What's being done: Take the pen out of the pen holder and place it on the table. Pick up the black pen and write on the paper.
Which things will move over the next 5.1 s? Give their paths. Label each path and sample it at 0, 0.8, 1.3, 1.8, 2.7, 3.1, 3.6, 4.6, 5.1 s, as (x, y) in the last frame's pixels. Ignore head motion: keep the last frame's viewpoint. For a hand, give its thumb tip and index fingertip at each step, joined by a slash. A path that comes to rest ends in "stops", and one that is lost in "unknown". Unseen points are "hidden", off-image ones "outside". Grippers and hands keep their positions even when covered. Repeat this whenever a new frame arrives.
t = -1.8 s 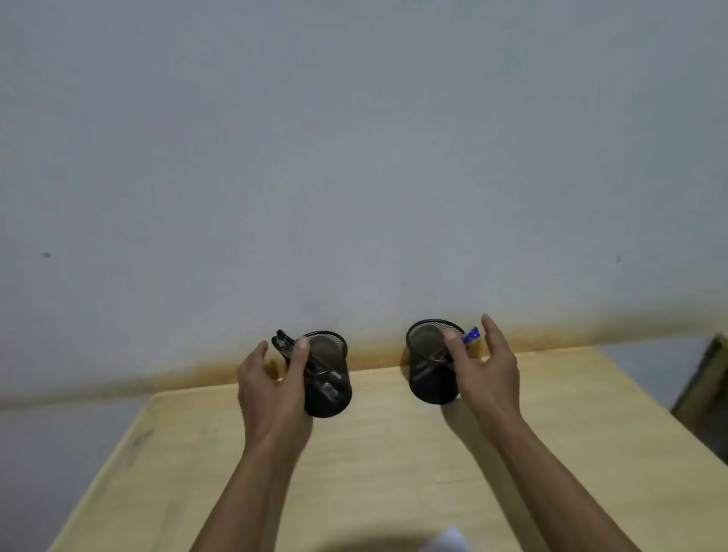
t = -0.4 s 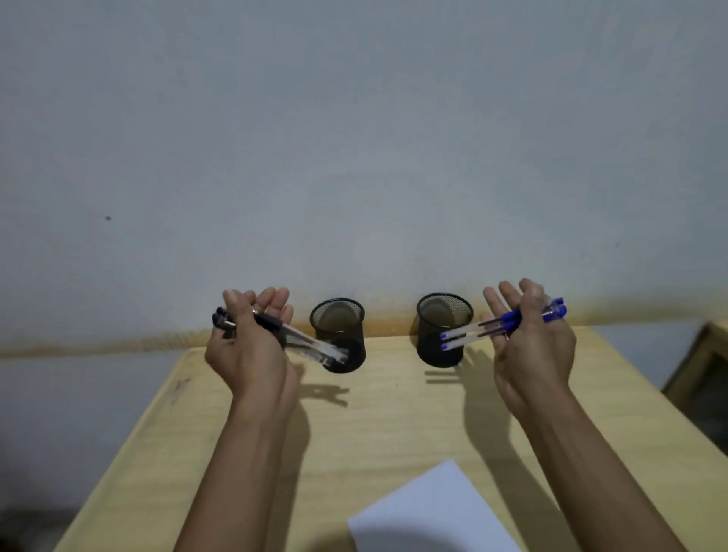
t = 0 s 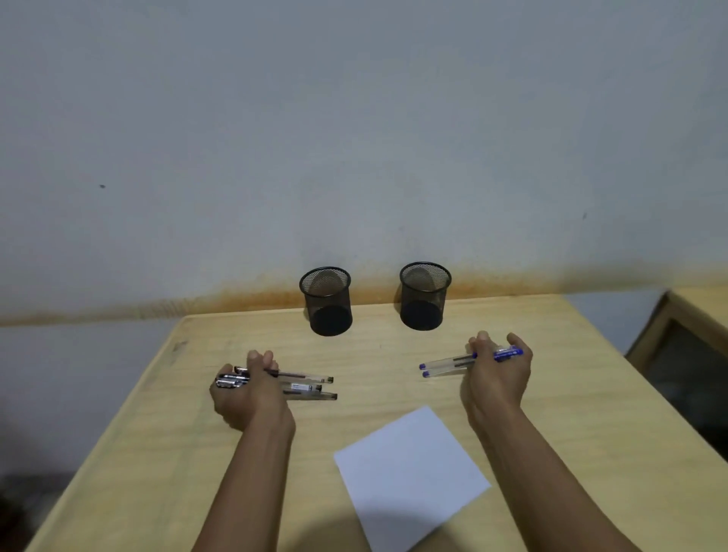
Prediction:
black gel pen: (282, 393) (288, 434) (288, 434) (309, 412) (488, 368) (452, 419) (435, 436) (417, 446) (416, 447)
pair of blue pens: (471, 362) (453, 389) stops
black pen cap: hidden (246, 438) (246, 438) (262, 415) (296, 412) (256, 424) (248, 435) stops
left hand: (253, 356)/(233, 366) (265, 364)/(227, 363) (215, 435)/(187, 419) (200, 443)/(191, 420) (299, 413)/(303, 410) (256, 427)/(251, 430) (267, 426)/(255, 414) (343, 483)/(342, 453) (343, 481)/(340, 450)
right hand: (481, 333)/(504, 333) (465, 347)/(496, 327) (295, 422)/(299, 408) (310, 417)/(312, 416) (473, 356)/(468, 366) (406, 423)/(415, 426) (383, 449)/(389, 444) (344, 464)/(368, 464) (347, 467)/(378, 466)

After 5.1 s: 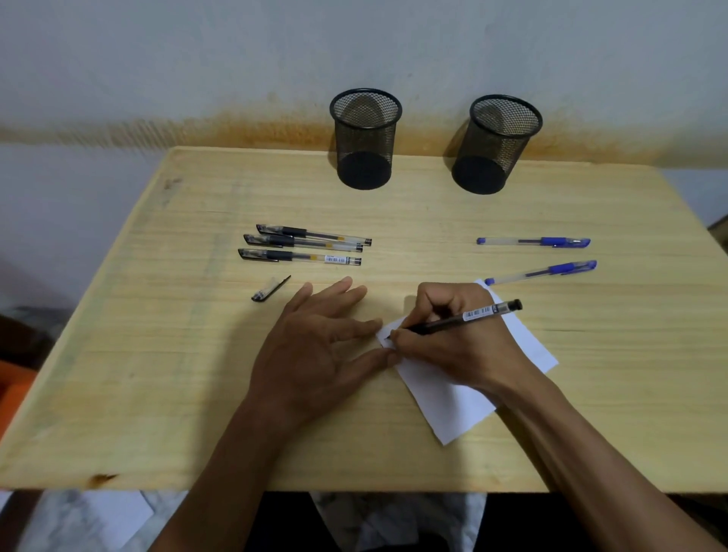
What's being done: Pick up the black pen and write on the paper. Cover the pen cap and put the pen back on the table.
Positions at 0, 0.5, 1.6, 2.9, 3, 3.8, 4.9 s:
black gel pen: (457, 320) (461, 317) (478, 309) (554, 249) (587, 253) (550, 263) outside
black pen cap: (271, 289) (271, 289) (271, 289) (390, 261) (418, 267) (451, 270) outside
left hand: (393, 350)/(383, 317) (394, 352)/(382, 317) (396, 353)/(381, 318) (374, 272)/(381, 257) (401, 277)/(412, 264) (445, 275)/(455, 266) outside
right hand: (392, 335)/(433, 338) (396, 331)/(428, 333) (416, 318)/(433, 324) (503, 245)/(496, 235) (529, 242)/(516, 238) (500, 262)/(509, 248) outside

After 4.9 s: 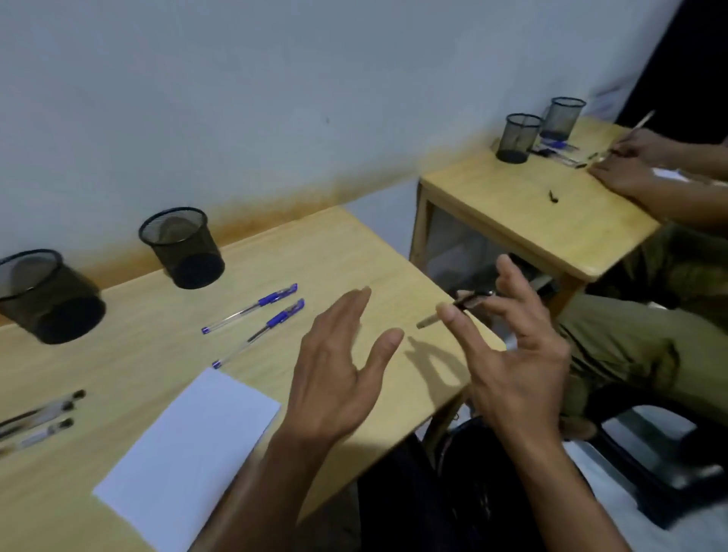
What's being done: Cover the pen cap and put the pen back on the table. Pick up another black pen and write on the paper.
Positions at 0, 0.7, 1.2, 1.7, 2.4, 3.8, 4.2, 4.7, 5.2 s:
black gel pen: (28, 439) (28, 439) (28, 439) (28, 439) (28, 439) (166, 357) (254, 289) (218, 385) (217, 389)
black pen cap: hidden hidden hidden hidden outside (31, 452) outside outside outside
left hand: (397, 328)/(368, 285) (474, 344)/(448, 308) (475, 345)/(450, 308) (438, 339)/(428, 310) (12, 474)/outside (69, 424)/(83, 406) (40, 461)/(43, 468) outside (106, 510)/(107, 479)
right hand: (446, 312)/(461, 304) (539, 405)/(554, 407) (541, 420)/(573, 415) (511, 356)/(527, 330) (93, 391)/(92, 365) (86, 392)/(98, 369) (195, 309)/(190, 315) (135, 447)/(137, 434) (126, 464)/(128, 448)

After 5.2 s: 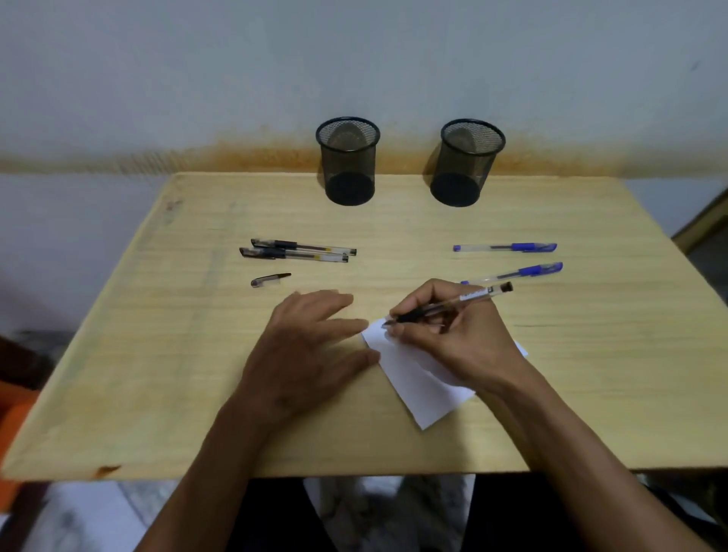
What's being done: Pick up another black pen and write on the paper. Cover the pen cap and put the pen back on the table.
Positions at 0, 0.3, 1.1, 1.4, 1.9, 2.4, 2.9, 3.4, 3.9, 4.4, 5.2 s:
black gel pen: (448, 305) (431, 314) (431, 315) (432, 314) (433, 316) (437, 316) (440, 316) (444, 313) (511, 305) (523, 310) (516, 301)
black pen cap: (270, 280) (270, 280) (270, 280) (270, 280) (270, 280) (270, 280) (270, 280) (270, 280) (272, 278) (380, 283) (420, 312)
left hand: (371, 353)/(361, 329) (371, 346)/(365, 326) (369, 346)/(365, 329) (369, 347)/(365, 328) (371, 347)/(364, 329) (370, 347)/(365, 329) (371, 348)/(365, 329) (372, 349)/(366, 330) (264, 285)/(262, 272) (361, 287)/(376, 285) (411, 311)/(428, 307)
right hand: (396, 328)/(402, 316) (378, 332)/(397, 329) (374, 331)/(405, 332) (379, 329)/(407, 332) (382, 328)/(411, 331) (385, 326)/(409, 328) (389, 328)/(413, 329) (394, 325)/(417, 329) (435, 306)/(450, 304) (455, 305)/(463, 295) (454, 310)/(461, 298)

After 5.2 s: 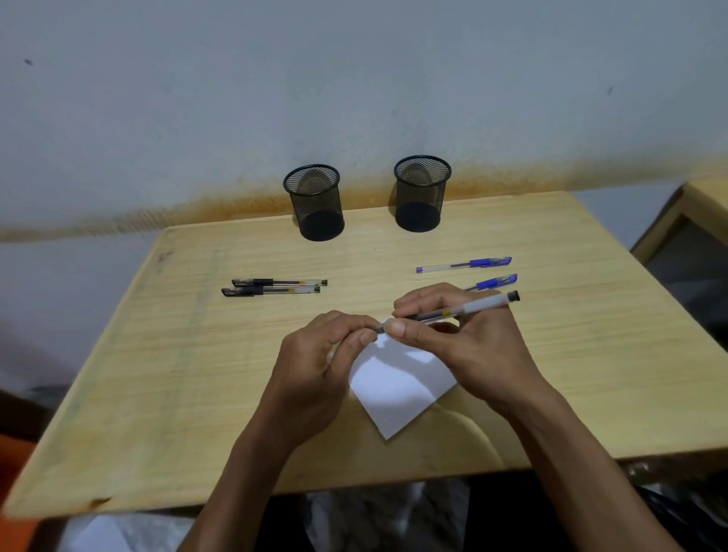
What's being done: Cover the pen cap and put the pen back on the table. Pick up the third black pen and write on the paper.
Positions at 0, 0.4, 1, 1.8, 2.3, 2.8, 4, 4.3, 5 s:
black gel pen: (447, 312) (437, 311) (365, 272) (356, 277) stops
black gel pen: (271, 290) (271, 290) (271, 290) (271, 290) (312, 288) (396, 284) (436, 306) (410, 310) (411, 321)
black pen cap: (371, 330) (367, 323) (342, 247) stops
black pen cap: hidden hidden (231, 290) (231, 290) (265, 297) (344, 315) (266, 315) stops
left hand: (360, 330)/(377, 325) (356, 320)/(373, 323) (300, 312)/(291, 302) (300, 328)/(277, 316) (271, 308)/(251, 278) (344, 319)/(353, 303) (285, 313)/(259, 292) (348, 358)/(342, 341) (352, 363)/(347, 350)
right hand: (393, 325)/(400, 315) (394, 329)/(400, 304) (372, 276)/(375, 286) (291, 277)/(299, 278) (342, 279)/(347, 279) (364, 284)/(361, 294) (384, 320)/(392, 309) (367, 336)/(368, 323) (366, 342)/(381, 341)

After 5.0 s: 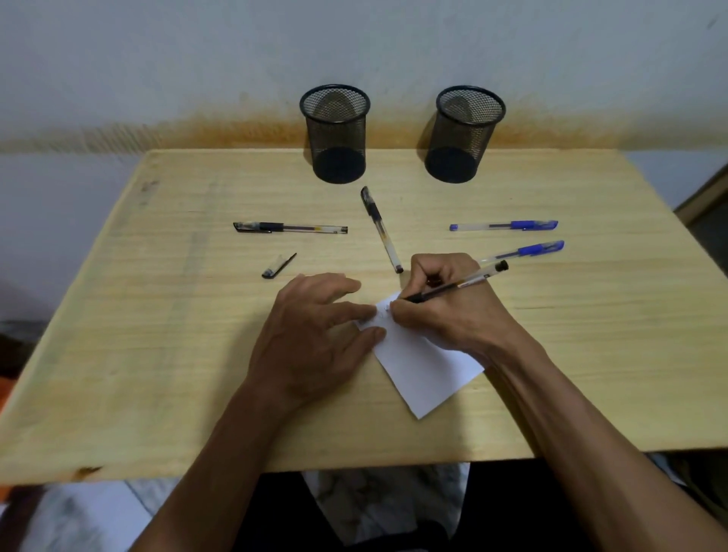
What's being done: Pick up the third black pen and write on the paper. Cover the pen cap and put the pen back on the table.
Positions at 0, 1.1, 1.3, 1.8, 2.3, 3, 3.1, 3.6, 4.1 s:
black gel pen: (449, 287) (457, 286) (457, 285) (461, 284) (463, 281) (521, 260) (524, 271) (512, 283) (488, 284)
black pen cap: (279, 266) (279, 266) (279, 266) (279, 266) (279, 266) (281, 266) (282, 266) (396, 281) (405, 290)
left hand: (380, 329)/(371, 313) (380, 331)/(371, 315) (378, 331)/(369, 314) (379, 332)/(371, 315) (379, 330)/(370, 314) (275, 268)/(262, 266) (274, 273)/(270, 274) (379, 283)/(387, 275) (391, 292)/(403, 285)
right hand: (395, 306)/(414, 307) (407, 302)/(426, 304) (408, 301)/(427, 302) (409, 304)/(426, 303) (412, 299)/(431, 302) (444, 256)/(461, 254) (446, 271)/(460, 263) (451, 280)/(457, 278) (433, 289)/(442, 279)

